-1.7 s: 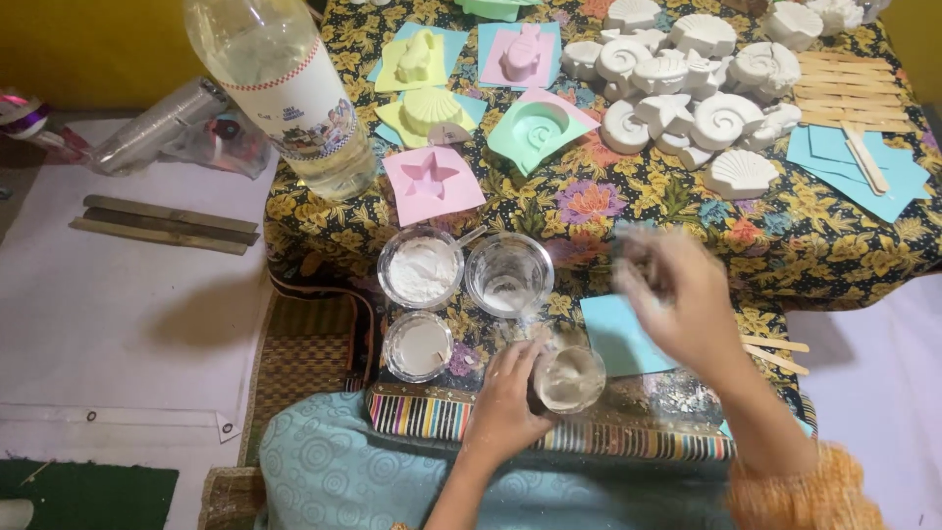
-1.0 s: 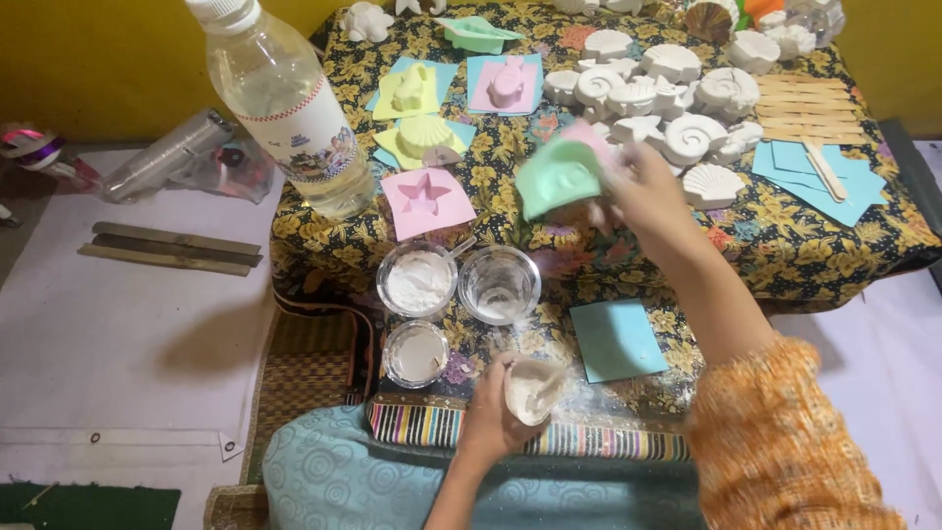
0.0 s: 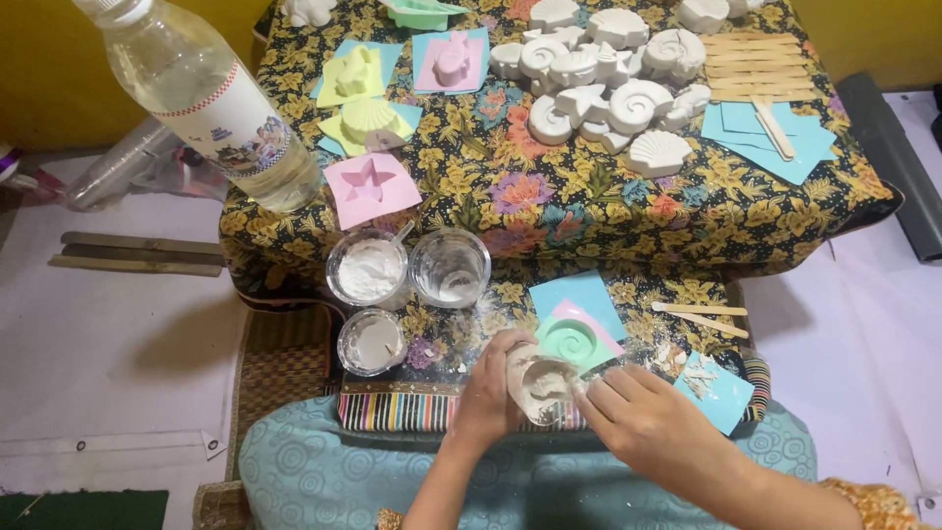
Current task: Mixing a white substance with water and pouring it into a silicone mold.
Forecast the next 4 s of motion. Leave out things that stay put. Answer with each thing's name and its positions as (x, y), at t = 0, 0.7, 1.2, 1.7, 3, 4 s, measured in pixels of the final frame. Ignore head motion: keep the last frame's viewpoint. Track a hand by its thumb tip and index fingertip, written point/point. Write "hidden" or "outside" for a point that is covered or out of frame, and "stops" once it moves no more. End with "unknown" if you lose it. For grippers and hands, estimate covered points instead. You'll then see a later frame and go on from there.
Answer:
small plastic mixing cup: (545, 387) (555, 373) (554, 339) (549, 330) (476, 342) (493, 355)
plaster-coated small spoon: (559, 386) (570, 370) (580, 346) (581, 352) (582, 336) (586, 328)
left hand: (544, 388)/(525, 336) (563, 387)/(550, 324) (526, 336)/(545, 296) (538, 331)/(529, 289) (512, 359)/(470, 318) (531, 382)/(493, 337)
right hand: (604, 412)/(582, 383) (609, 386)/(596, 378) (591, 351)/(578, 349) (597, 357)/(577, 353) (626, 352)/(605, 337) (639, 340)/(620, 332)

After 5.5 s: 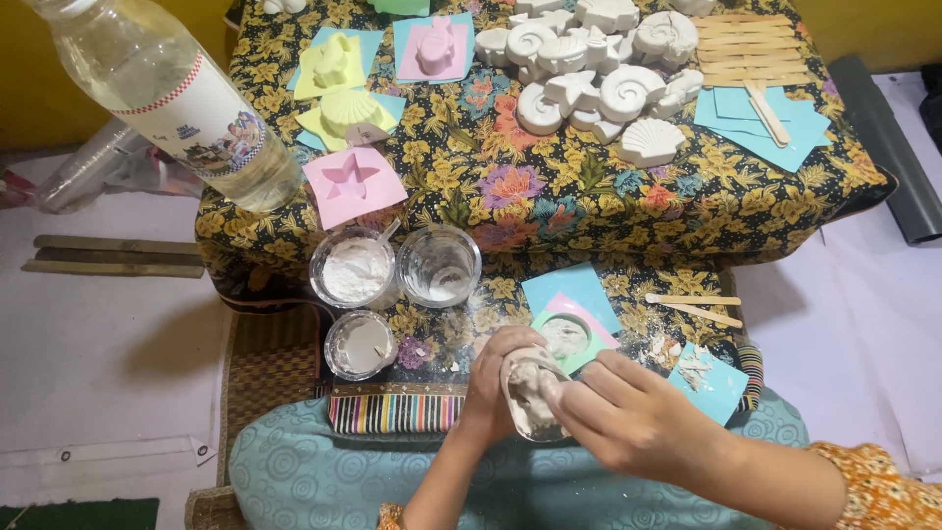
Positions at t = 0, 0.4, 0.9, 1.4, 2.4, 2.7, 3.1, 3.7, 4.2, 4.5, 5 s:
small plastic mixing cup: (534, 392) (530, 384) (539, 348) (545, 334) (473, 359) (479, 356) (477, 360) (479, 360) (482, 358) (485, 358) (522, 382)
plaster-coated small spoon: (548, 383) (551, 371) (554, 362) (573, 363) (577, 331) (573, 328) (583, 327) (578, 325) (573, 335) (569, 336) (539, 363)
left hand: (561, 386)/(531, 340) (549, 363)/(523, 330) (536, 338)/(521, 302) (511, 334)/(521, 289) (509, 376)/(468, 336) (518, 378)/(486, 341) (517, 380)/(474, 340) (517, 381)/(473, 339) (520, 381)/(475, 338) (519, 384)/(461, 341) (558, 366)/(516, 331)
right hand: (567, 397)/(558, 392) (579, 396)/(559, 371) (575, 382)/(557, 361) (596, 366)/(573, 365) (622, 351)/(609, 333) (628, 345)/(611, 330) (631, 343)/(612, 330) (626, 342)/(603, 331) (617, 339)/(594, 332) (600, 332)/(589, 324) (565, 378)/(549, 357)

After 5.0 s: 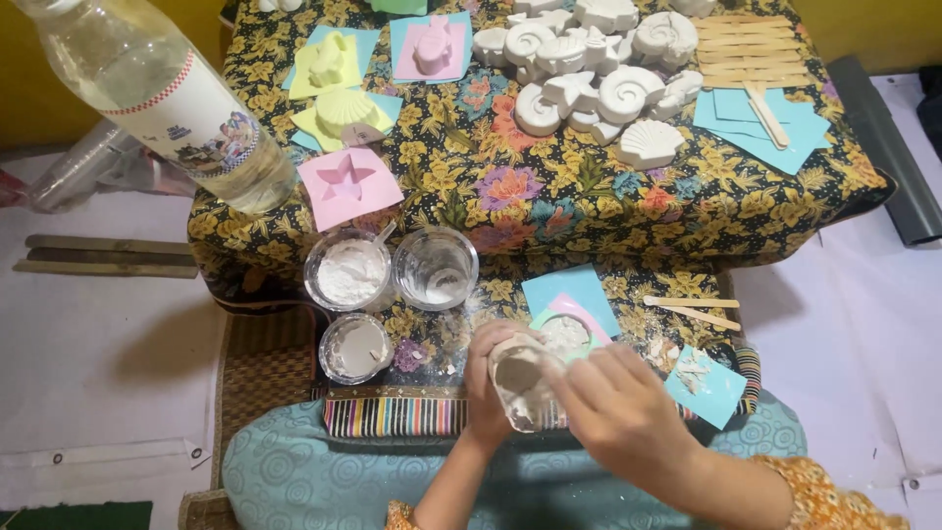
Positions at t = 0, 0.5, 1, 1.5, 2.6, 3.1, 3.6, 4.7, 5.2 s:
small plastic mixing cup: (524, 383) (551, 396) (551, 383) (563, 356) (450, 337) stops
plaster-coated small spoon: (542, 364) (559, 405) (560, 380) (589, 355) (585, 333) (579, 328) (584, 333) (575, 322) (581, 311)
left hand: (560, 367)/(518, 332) (572, 384)/(549, 343) (571, 373)/(551, 327) (550, 342)/(555, 300) (488, 367)/(424, 317) (529, 422)/(522, 392) (538, 375)/(524, 353) (534, 373)/(529, 348) (534, 373)/(530, 348)
right hand: (567, 378)/(552, 357) (592, 419)/(584, 417) (591, 385)/(574, 358) (606, 370)/(587, 350) (621, 337)/(604, 331) (613, 324)/(595, 320) (627, 313)/(604, 311) (608, 318)/(592, 299) (613, 325)/(612, 321)

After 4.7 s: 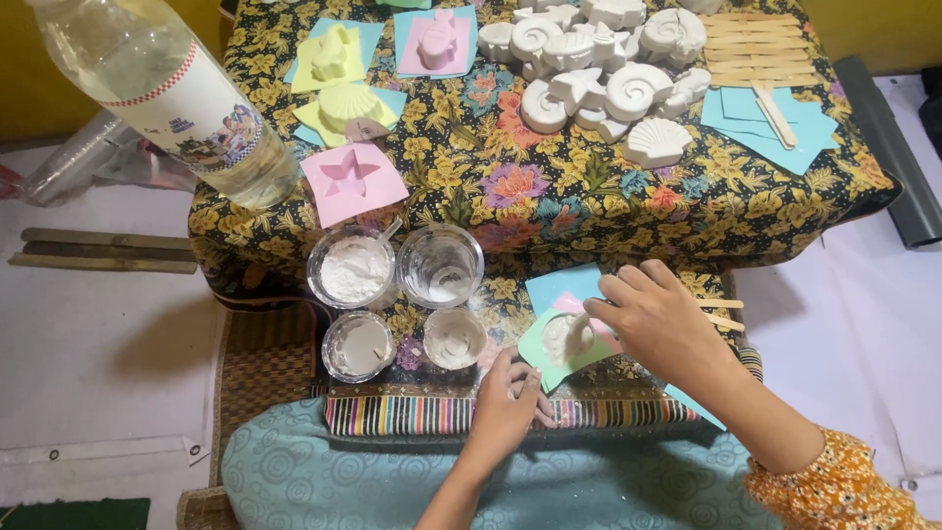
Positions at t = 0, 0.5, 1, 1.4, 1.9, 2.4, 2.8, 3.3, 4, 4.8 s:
green and pink spiral silicone mold: (565, 339) (565, 342) (564, 344) (562, 345) (559, 342) (560, 343) (557, 347) (554, 349) (568, 360) (575, 356)
plaster-coated small spoon: (580, 327) (586, 316) (590, 325) (593, 332) (577, 341) (569, 334) (557, 322) (458, 344) stops
right hand: (613, 323)/(598, 304) (619, 331)/(618, 326) (616, 335)/(626, 344) (619, 341)/(628, 351) (618, 352)/(602, 338) (611, 345)/(586, 328) (596, 328)/(585, 316) (584, 313)/(589, 288) (610, 360)/(601, 364) (612, 357)/(600, 359)

